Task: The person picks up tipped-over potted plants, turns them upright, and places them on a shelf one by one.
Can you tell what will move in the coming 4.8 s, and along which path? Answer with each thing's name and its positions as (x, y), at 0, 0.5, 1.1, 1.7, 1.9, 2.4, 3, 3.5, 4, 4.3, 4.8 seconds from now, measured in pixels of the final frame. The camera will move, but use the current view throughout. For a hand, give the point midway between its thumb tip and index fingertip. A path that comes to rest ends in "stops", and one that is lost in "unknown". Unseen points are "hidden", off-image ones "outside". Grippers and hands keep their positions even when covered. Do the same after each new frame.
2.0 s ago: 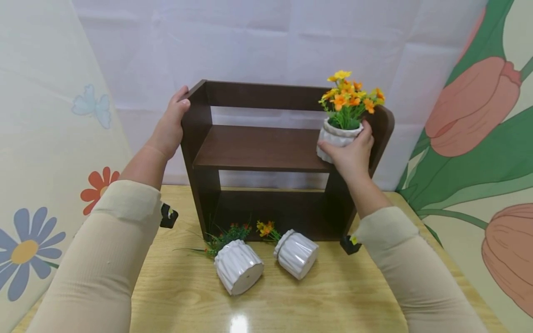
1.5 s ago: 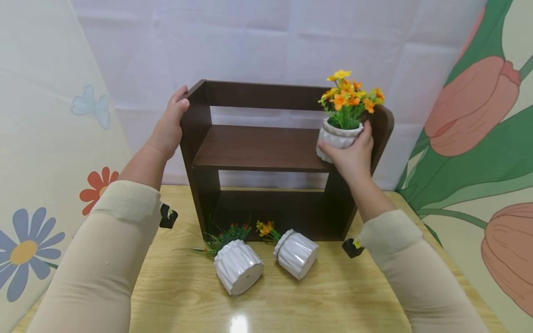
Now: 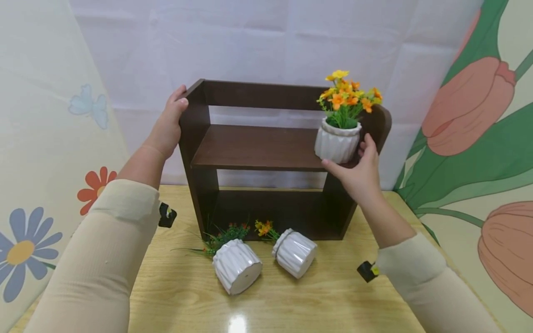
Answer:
right hand: (338, 146) (335, 154) (331, 167) (317, 186) (314, 190) (308, 199) (301, 209) (294, 218) (290, 225) (288, 229) (284, 235)

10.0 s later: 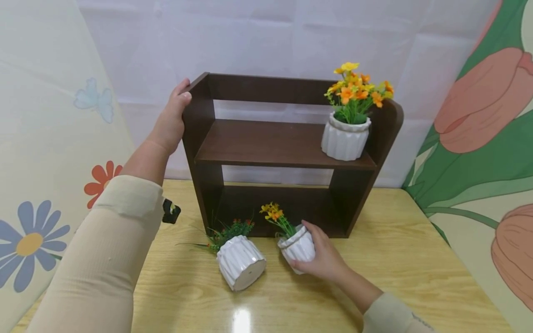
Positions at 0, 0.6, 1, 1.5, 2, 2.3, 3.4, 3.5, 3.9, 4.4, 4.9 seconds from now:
white ribbed pot with a small sprig of yellow and orange flowers: (298, 247) (298, 246) (300, 247) (302, 249) (305, 250) stops
right hand: (288, 242) (291, 242) (294, 244) (296, 246) (299, 249) stops

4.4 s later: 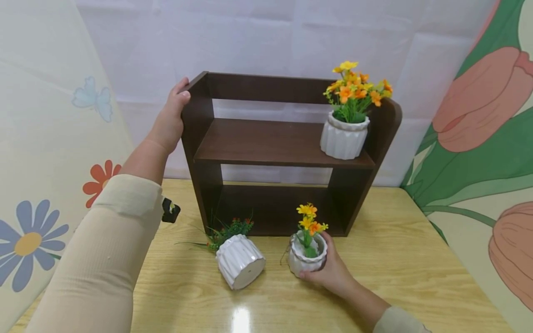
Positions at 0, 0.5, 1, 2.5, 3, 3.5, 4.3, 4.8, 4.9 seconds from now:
white ribbed pot with a small sprig of yellow and orange flowers: (308, 252) (307, 252) (306, 250) (306, 223) (307, 211) (304, 201) (301, 186) (299, 176) (299, 173)
right hand: (300, 251) (300, 252) (298, 250) (300, 222) (300, 210) (297, 199) (294, 183) (293, 171) (293, 168)

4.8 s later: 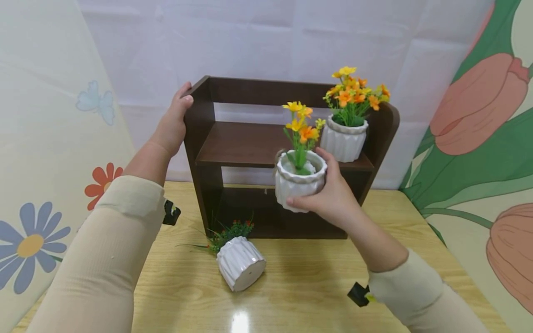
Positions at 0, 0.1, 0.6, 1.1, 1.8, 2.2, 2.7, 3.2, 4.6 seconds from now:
white ribbed pot with a small sprig of yellow and orange flowers: (300, 178) (300, 175) (298, 163) (294, 151) (290, 139) (287, 137) (289, 134) stops
right hand: (294, 173) (294, 170) (291, 158) (288, 146) (283, 134) (280, 131) (281, 127) stops

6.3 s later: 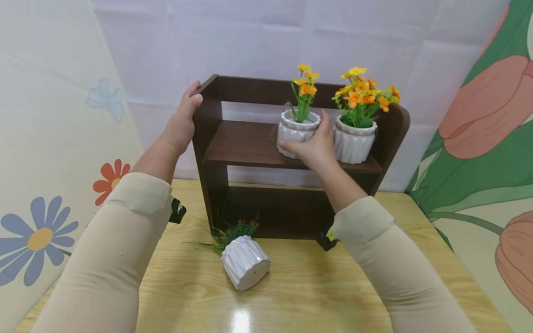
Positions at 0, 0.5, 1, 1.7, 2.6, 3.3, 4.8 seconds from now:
right hand: (293, 124) (296, 129) (295, 135) (294, 146) (289, 168) (278, 186) (241, 234)

